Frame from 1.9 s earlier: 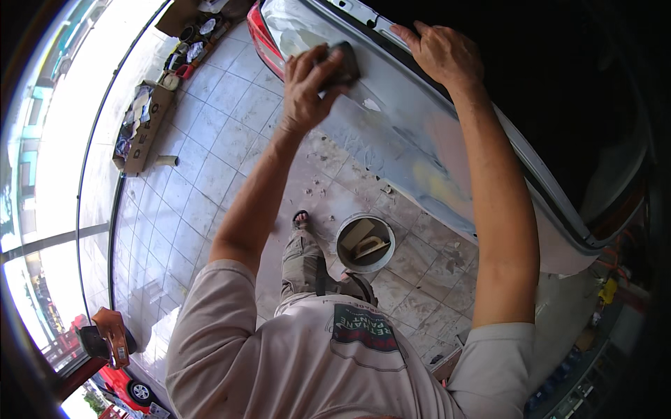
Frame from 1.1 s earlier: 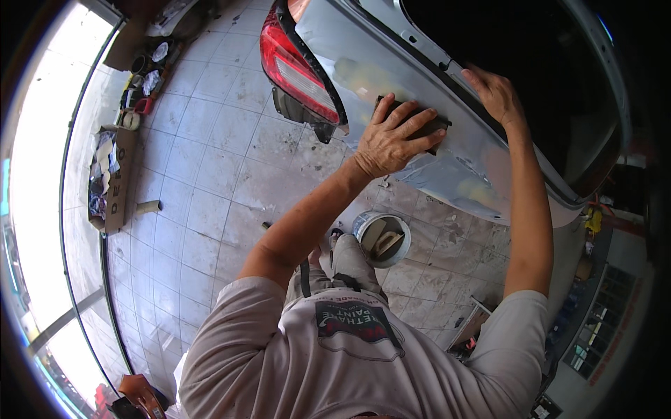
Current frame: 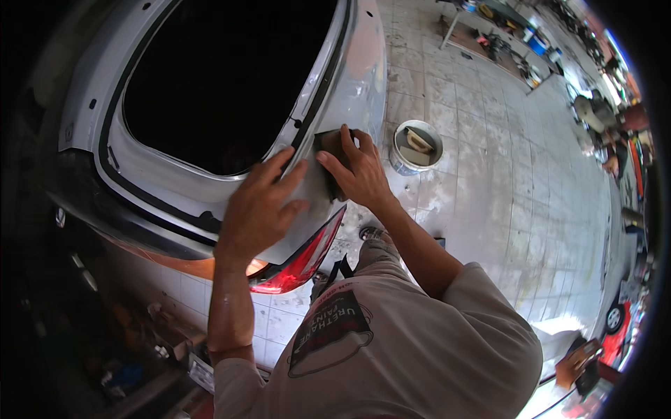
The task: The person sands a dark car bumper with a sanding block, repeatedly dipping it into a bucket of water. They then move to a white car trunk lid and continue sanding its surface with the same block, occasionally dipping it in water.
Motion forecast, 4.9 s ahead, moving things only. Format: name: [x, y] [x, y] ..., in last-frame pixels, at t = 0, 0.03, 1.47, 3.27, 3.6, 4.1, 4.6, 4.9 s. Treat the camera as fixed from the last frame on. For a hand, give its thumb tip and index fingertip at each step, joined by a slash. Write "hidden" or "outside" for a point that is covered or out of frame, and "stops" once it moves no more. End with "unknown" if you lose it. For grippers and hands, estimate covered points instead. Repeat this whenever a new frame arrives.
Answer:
dark sanding block: [331, 155] [327, 153] [346, 120] [305, 195] [307, 196] [309, 198] [318, 214] [344, 155]
left hand: [314, 203]/[312, 163] [300, 204]/[299, 162] [252, 133]/[265, 104] [282, 229]/[315, 189] [596, 268]/[640, 236] [344, 205]/[426, 196] [257, 140]/[279, 115] [249, 128]/[267, 102]
right hand: [330, 160]/[349, 130] [324, 160]/[348, 129] [333, 133]/[363, 115] [296, 215]/[323, 194] [302, 211]/[319, 189] [305, 202]/[328, 175] [318, 211]/[342, 184] [338, 176]/[365, 154]

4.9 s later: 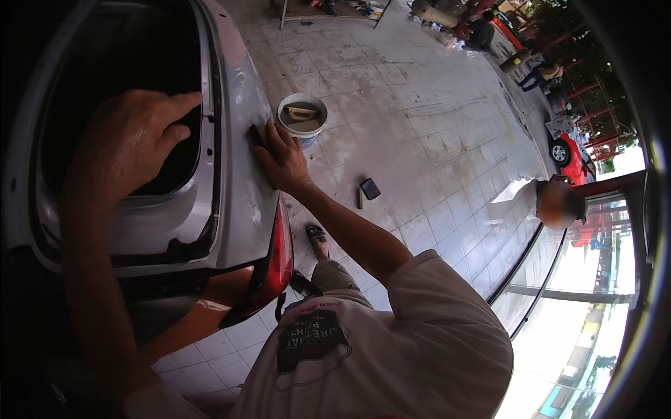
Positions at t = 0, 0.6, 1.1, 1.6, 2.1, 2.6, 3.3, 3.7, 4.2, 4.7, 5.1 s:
dark sanding block: [258, 139] [254, 220] [262, 204] [251, 190] [249, 167] [228, 166] [236, 113] [239, 96] [244, 99] [247, 97] [251, 147]
left hand: [180, 126]/[190, 95] [176, 161]/[183, 132] [185, 147]/[189, 125] [193, 146]/[200, 117] [196, 137]/[199, 121] [195, 144]/[201, 120] [188, 154]/[194, 129] [186, 158]/[194, 130] [184, 158]/[193, 126] [174, 164]/[189, 125] [174, 166]/[190, 125]
right hand: [263, 159]/[275, 128] [253, 221]/[248, 181] [257, 203]/[260, 163] [249, 188]/[253, 150] [245, 164]/[252, 130] [234, 179]/[231, 139] [232, 138]/[239, 108] [233, 123]/[242, 95] [243, 120]/[254, 94] [244, 123]/[254, 98] [250, 159]/[255, 125]

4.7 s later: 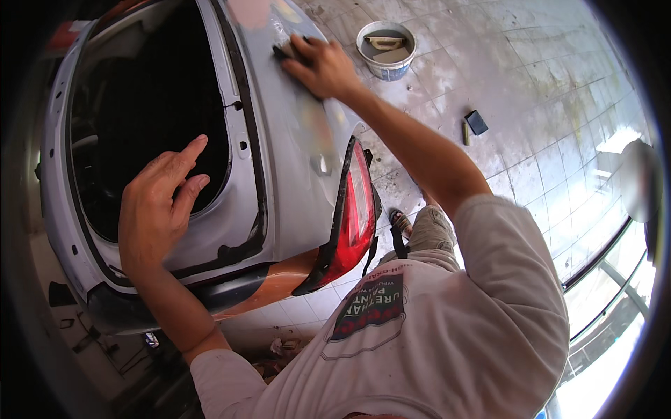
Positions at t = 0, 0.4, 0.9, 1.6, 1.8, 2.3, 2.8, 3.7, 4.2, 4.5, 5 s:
dark sanding block: [286, 56] [306, 112] [283, 107] [267, 45] [274, 64] [265, 20] [271, 61] [335, 97] [330, 134] [327, 106] [332, 128]
left hand: [201, 180]/[201, 137] [201, 184]/[199, 140] [194, 174]/[192, 133] [165, 173]/[157, 133] [162, 176]/[154, 137] [169, 166]/[163, 128] [176, 168]/[169, 130] [192, 144]/[189, 108] [280, 94]/[258, 66] [274, 83]/[254, 56] [279, 82]/[254, 55]
right hand: [292, 85]/[297, 54] [308, 126]/[304, 87] [286, 119]/[278, 82] [276, 62]/[271, 33] [280, 73]/[272, 39] [263, 38]/[270, 19] [276, 97]/[274, 66] [335, 97]/[342, 84] [330, 122]/[339, 99] [327, 98]/[334, 81] [331, 113]/[337, 90]

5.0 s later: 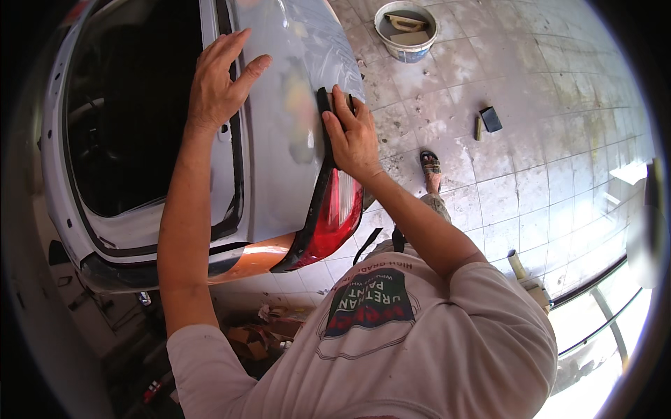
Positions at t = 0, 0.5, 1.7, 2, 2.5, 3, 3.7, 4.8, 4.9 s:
dark sanding block: [327, 110] [334, 81] [343, 68] [326, 105] [294, 40] [289, 10] [299, 49] [294, 44] [295, 51]
left hand: [269, 62]/[247, 31] [263, 60]/[244, 34] [258, 64]/[242, 41] [259, 67]/[242, 43] [259, 80]/[241, 51] [257, 82]/[241, 55] [257, 74]/[242, 50] stops
right hand: [326, 94]/[337, 70] [332, 89]/[341, 69] [335, 75]/[344, 60] [326, 103]/[335, 77] [293, 48]/[299, 24] [288, 14]/[296, 3] [298, 38]/[303, 20] [293, 42]/[300, 18] [291, 43]/[297, 18]

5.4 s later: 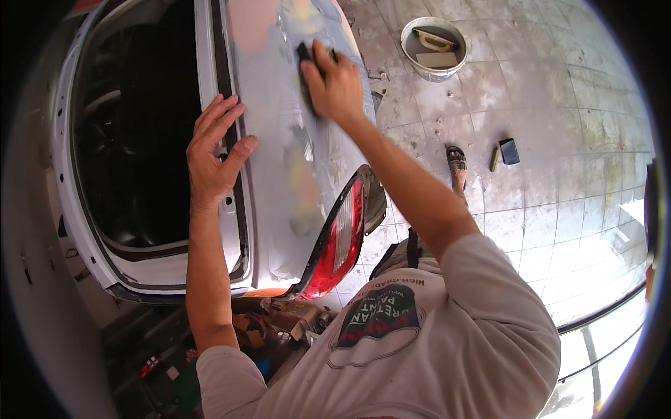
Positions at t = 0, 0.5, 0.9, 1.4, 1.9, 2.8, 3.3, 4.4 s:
dark sanding block: [307, 67] [340, 55] [330, 61] [331, 48] [306, 72] [300, 117] [288, 57] [533, 109]
left hand: [253, 139]/[243, 107] [254, 141]/[242, 109] [252, 143]/[241, 110] [250, 141]/[241, 110] [255, 142]/[243, 109] [254, 140]/[243, 108] [251, 138]/[241, 108] [239, 130]/[202, 101]
right hand: [305, 74]/[318, 47] [331, 60]/[340, 41] [326, 69]/[334, 48] [322, 53]/[333, 34] [301, 59]/[311, 35] [294, 121]/[299, 84] [287, 64]/[294, 37] [547, 96]/[527, 97]

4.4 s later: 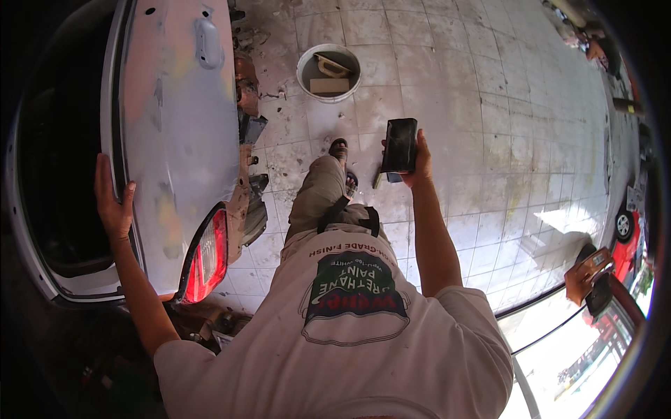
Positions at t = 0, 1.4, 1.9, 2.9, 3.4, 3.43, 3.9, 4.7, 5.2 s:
dark sanding block: [399, 146] [341, 76] [329, 89] [312, 89] [320, 81] [322, 79] stops
left hand: [130, 179]/[105, 155] [325, 85]/[333, 69] [318, 83]/[327, 88] [322, 87]/[306, 95] [331, 78]/[311, 84] [332, 77]/[312, 83] [335, 75]/[315, 80] [336, 72]/[315, 75] [330, 72]/[307, 79]
right hand: [417, 134]/[396, 133] [457, 91]/[451, 94] [464, 88]/[459, 87] [332, 56]/[327, 40] [333, 77]/[326, 76] [332, 76]/[326, 74] [311, 59]/[317, 55] [188, 199]/[167, 217] [283, 71]/[261, 69]

